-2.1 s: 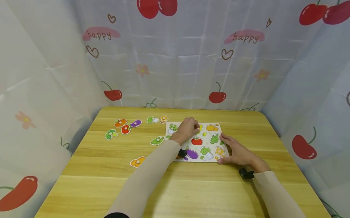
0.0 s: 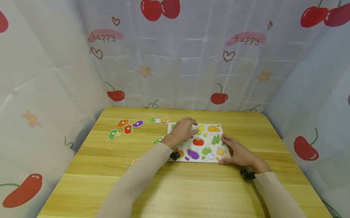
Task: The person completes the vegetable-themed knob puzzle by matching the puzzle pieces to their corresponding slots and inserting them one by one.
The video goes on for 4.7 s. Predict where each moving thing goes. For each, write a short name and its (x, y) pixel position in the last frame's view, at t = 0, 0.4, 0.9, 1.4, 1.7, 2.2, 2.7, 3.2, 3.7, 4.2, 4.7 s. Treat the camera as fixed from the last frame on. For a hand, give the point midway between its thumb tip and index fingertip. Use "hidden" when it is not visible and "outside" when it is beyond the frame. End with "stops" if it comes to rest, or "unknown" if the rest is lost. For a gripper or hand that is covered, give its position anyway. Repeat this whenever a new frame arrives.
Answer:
orange-brown potato puzzle piece: (136, 162) (136, 162) (136, 162) (136, 162) (136, 162) (136, 162) (136, 162) (140, 162) (140, 162) (143, 160) (144, 158)
left hand: (199, 128) (194, 127) (185, 127) (172, 131) (165, 135) (155, 145) (148, 158) (145, 164) (145, 162) (146, 160) (148, 157)

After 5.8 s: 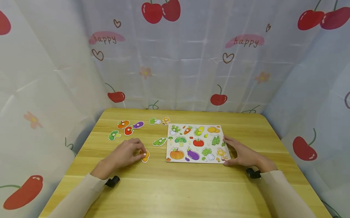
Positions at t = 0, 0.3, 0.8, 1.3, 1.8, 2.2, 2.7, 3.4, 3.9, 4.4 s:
orange-brown potato puzzle piece: (144, 156) (145, 156) (150, 152) (162, 147) (176, 139) (190, 133) (201, 130) (210, 129) stops
left hand: (146, 156) (147, 155) (152, 152) (162, 147) (177, 139) (189, 134) (202, 130) (210, 130) (211, 131) (210, 133)

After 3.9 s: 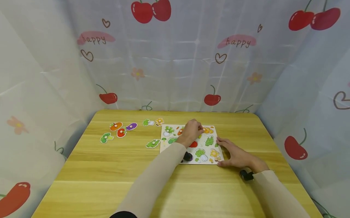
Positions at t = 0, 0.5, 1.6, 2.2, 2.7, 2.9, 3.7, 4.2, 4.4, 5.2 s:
left hand: (205, 131) (204, 134) (207, 136) (200, 135) (193, 132) (188, 130) (170, 127) (155, 127) (147, 126) (120, 132)

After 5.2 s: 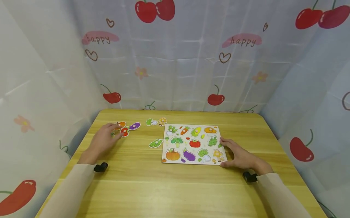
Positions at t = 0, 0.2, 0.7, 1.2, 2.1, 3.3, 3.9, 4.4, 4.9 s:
green broccoli puzzle piece: (112, 134) (112, 134) (112, 134) (109, 135) (110, 135) (121, 134) (137, 135) (152, 136) (163, 136)
left hand: (124, 131) (122, 132) (115, 133) (113, 136) (111, 137) (122, 136) (139, 136) (154, 137) (166, 136)

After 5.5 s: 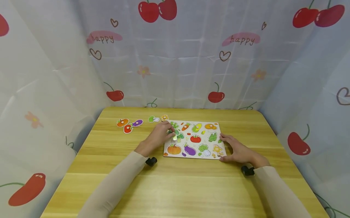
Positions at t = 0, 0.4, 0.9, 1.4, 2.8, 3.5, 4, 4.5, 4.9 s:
left hand: (176, 134) (179, 135) (180, 135) (180, 135) (181, 137) (169, 129) (148, 124) (135, 127) (131, 128)

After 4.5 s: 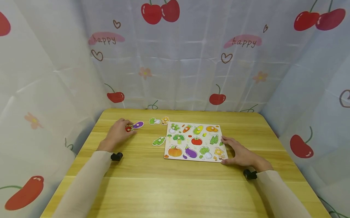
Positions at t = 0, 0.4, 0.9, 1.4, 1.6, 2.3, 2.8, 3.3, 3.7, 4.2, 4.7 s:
red tomato puzzle piece: (129, 129) (128, 130) (130, 132) (131, 135) (132, 135) (141, 133) (153, 131) (162, 131) (171, 132) (184, 135) (193, 138)
left hand: (136, 129) (132, 129) (132, 131) (133, 134) (133, 135) (142, 132) (154, 131) (164, 131) (173, 132) (185, 134) (195, 137)

